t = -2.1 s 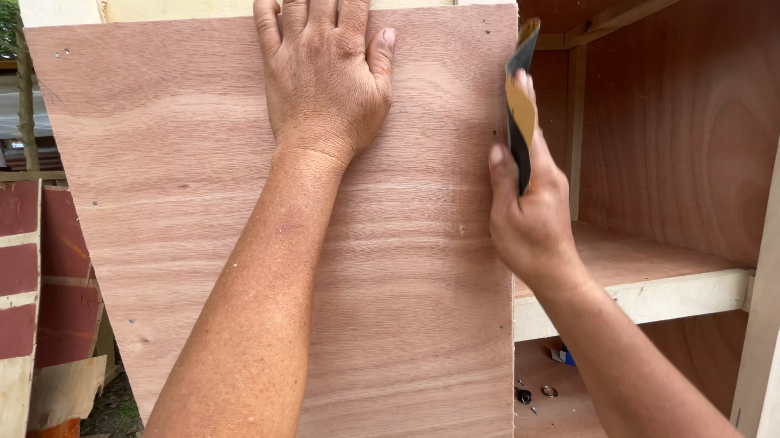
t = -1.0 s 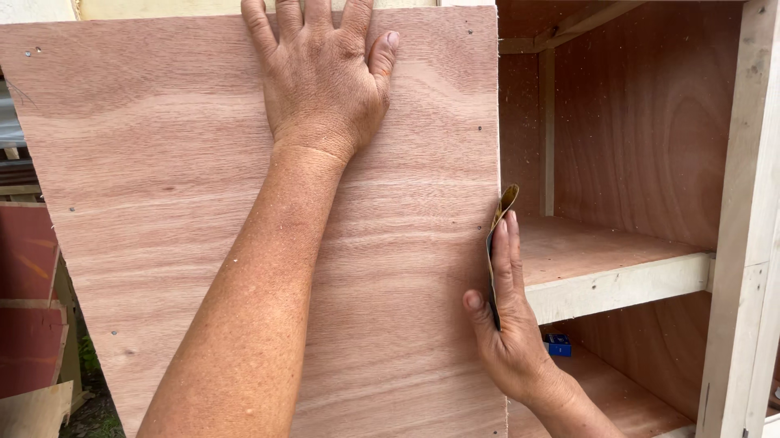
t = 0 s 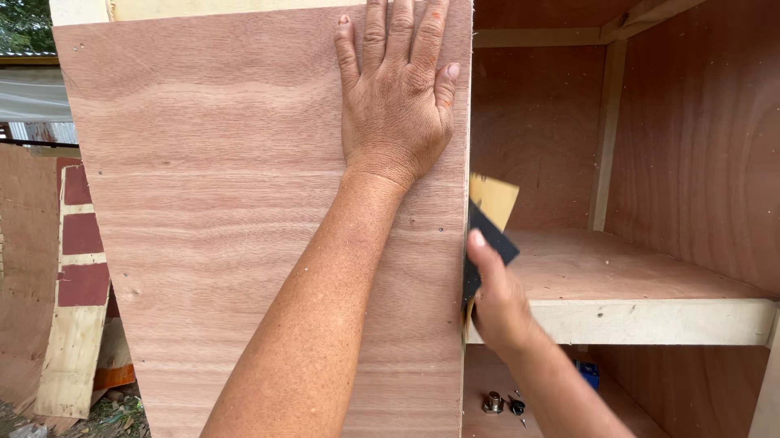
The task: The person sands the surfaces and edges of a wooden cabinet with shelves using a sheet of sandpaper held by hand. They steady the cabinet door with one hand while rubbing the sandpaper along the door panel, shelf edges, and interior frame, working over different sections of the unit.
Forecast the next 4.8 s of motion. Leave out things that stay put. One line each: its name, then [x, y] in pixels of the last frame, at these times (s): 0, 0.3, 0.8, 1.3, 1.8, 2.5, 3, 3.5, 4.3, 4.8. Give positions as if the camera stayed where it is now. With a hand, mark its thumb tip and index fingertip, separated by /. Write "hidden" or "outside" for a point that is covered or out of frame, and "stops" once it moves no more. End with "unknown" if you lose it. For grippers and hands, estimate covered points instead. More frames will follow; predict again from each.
folded black sandpaper sheet: [486, 237] [489, 133] [485, 175] [482, 218] [483, 229] [513, 272] [507, 278] [464, 371] outside outside
left hand: [451, 66]/outside [453, 66]/outside [456, 66]/outside [455, 68]/[435, 2] [452, 68]/outside [531, 234]/[522, 185] [513, 256]/[514, 215] [507, 279]/[516, 188] [505, 235]/[493, 214] [450, 212]/[464, 195]
right hand: [476, 218]/[449, 201] [475, 150]/[449, 148] [480, 179]/[446, 181] [481, 211]/[445, 213] [468, 251]/[441, 255] [532, 228]/[502, 252] [511, 269]/[492, 270] [456, 380]/[445, 384] outside/[456, 411] [417, 437]/[438, 384]

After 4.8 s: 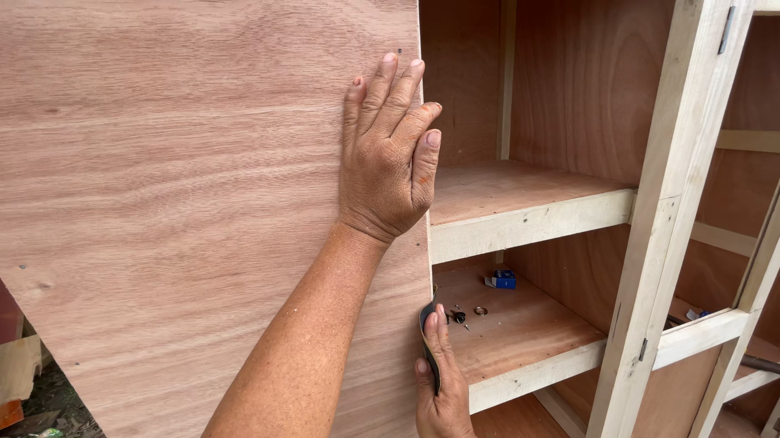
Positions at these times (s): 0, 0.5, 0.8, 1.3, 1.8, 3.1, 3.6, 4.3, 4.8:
folded black sandpaper sheet: [429, 347] [449, 375] [452, 372] [449, 387] [435, 413] [432, 387] [434, 408] [420, 343] [427, 342]
left hand: [437, 128]/[441, 113] [436, 133]/[437, 127] [441, 148]/[440, 144] [447, 225]/[440, 228] [429, 235]/[441, 233] [430, 248]/[444, 224] [433, 246]/[442, 223] [436, 247]/[441, 219] [434, 239]/[438, 212]
right hand: [418, 340]/[427, 294] [438, 343]/[430, 338] [446, 346]/[445, 354] [443, 354]/[432, 367] [421, 393]/[434, 354] [422, 385]/[432, 344] [420, 393]/[431, 350] [421, 367]/[419, 323] [413, 372]/[411, 340]

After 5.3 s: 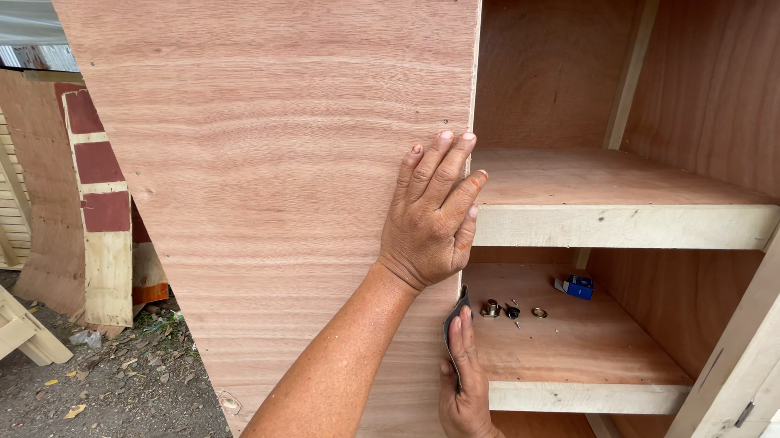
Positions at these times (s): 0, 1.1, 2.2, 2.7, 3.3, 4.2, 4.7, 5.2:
folded black sandpaper sheet: [455, 335] [475, 352] [441, 437] [435, 425] [443, 370] [453, 220] [489, 91] [524, 158]
left hand: [472, 206]/[484, 176] [479, 220]/[485, 199] [481, 302]/[500, 271] [451, 263]/[473, 243] [406, 219]/[429, 187] [370, 153]/[394, 115] [379, 151]/[400, 112] [392, 154]/[412, 122]
right hand: [449, 351]/[453, 312] [475, 345]/[466, 353] [425, 417]/[448, 395] [418, 404]/[436, 381] [416, 371]/[429, 344] [430, 266]/[432, 224] [461, 116]/[469, 81] [536, 162]/[532, 138]

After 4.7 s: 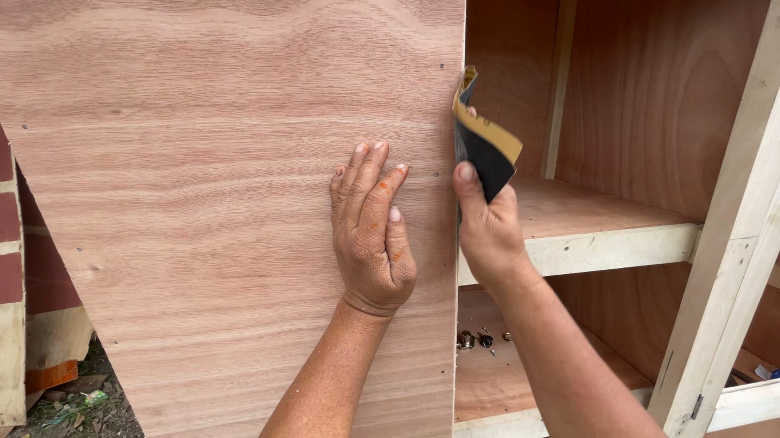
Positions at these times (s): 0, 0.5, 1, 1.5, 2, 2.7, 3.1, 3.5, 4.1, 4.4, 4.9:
folded black sandpaper sheet: [483, 146] [519, 205] [544, 249] [629, 242] [659, 240] [518, 252] [580, 248] [529, 248] [555, 268] [482, 272] [478, 273]
left hand: [389, 208]/[407, 169] [398, 208]/[415, 177] [491, 169]/[491, 107] [486, 172]/[479, 131] [479, 171]/[474, 155] [471, 168]/[467, 167] [467, 165]/[463, 172] [463, 162]/[462, 171] [459, 160]/[454, 170] [461, 159]/[455, 162] [459, 158]/[453, 164]
right hand: [463, 170]/[459, 136] [536, 210]/[519, 184] [510, 277]/[503, 229] [574, 244]/[570, 216] [591, 239]/[584, 218] [502, 276]/[483, 243] [554, 273]/[528, 243] [530, 277]/[494, 257] [547, 304]/[512, 293] [498, 325]/[454, 302] [487, 319]/[449, 303]

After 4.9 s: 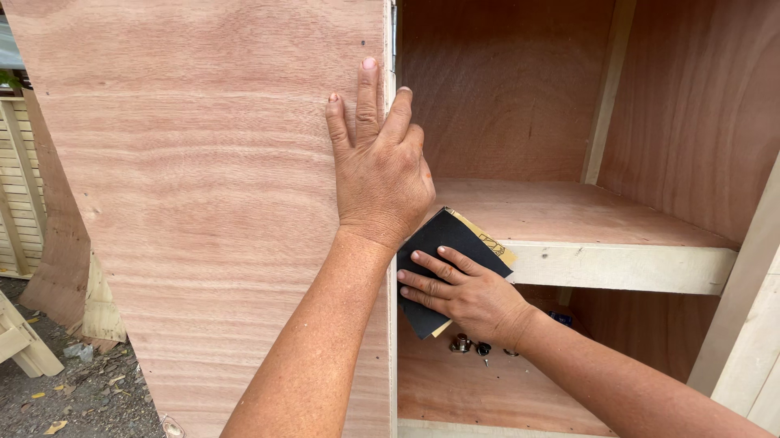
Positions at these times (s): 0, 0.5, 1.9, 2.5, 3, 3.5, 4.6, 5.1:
folded black sandpaper sheet: [451, 270] [449, 274] [489, 269] [452, 273] [449, 274] [503, 280] [455, 246] [451, 244]
right hand: [452, 319]/[415, 296] [459, 328]/[415, 301] [483, 314]/[437, 289] [453, 329]/[410, 297] [457, 332]/[415, 300] [499, 322]/[461, 300] [440, 275]/[411, 235] [436, 272]/[398, 242]

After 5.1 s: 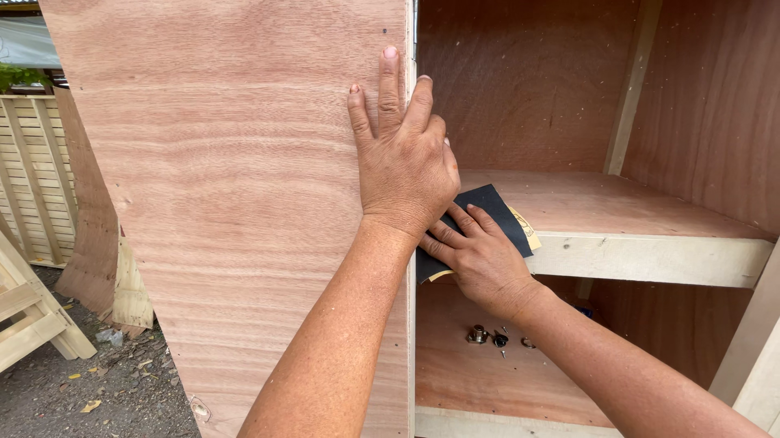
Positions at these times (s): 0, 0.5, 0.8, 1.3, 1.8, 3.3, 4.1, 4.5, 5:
folded black sandpaper sheet: [473, 234] [483, 238] [693, 245] [672, 241] [687, 238] [555, 262] [502, 262] [620, 214] [578, 159]
left hand: [438, 139]/[433, 145] [434, 137]/[431, 145] [437, 141]/[432, 153] [438, 141]/[433, 151] [442, 143]/[436, 153] [426, 137]/[423, 143] [421, 139]/[418, 144] [449, 149]/[453, 136] [533, 157]/[520, 153]
right hand: [458, 262]/[420, 232] [477, 261]/[439, 230] [641, 259]/[627, 216] [620, 264]/[606, 217] [625, 247]/[618, 208] [540, 295]/[503, 273] [509, 308]/[468, 283] [590, 246]/[577, 211] [648, 138]/[604, 137]

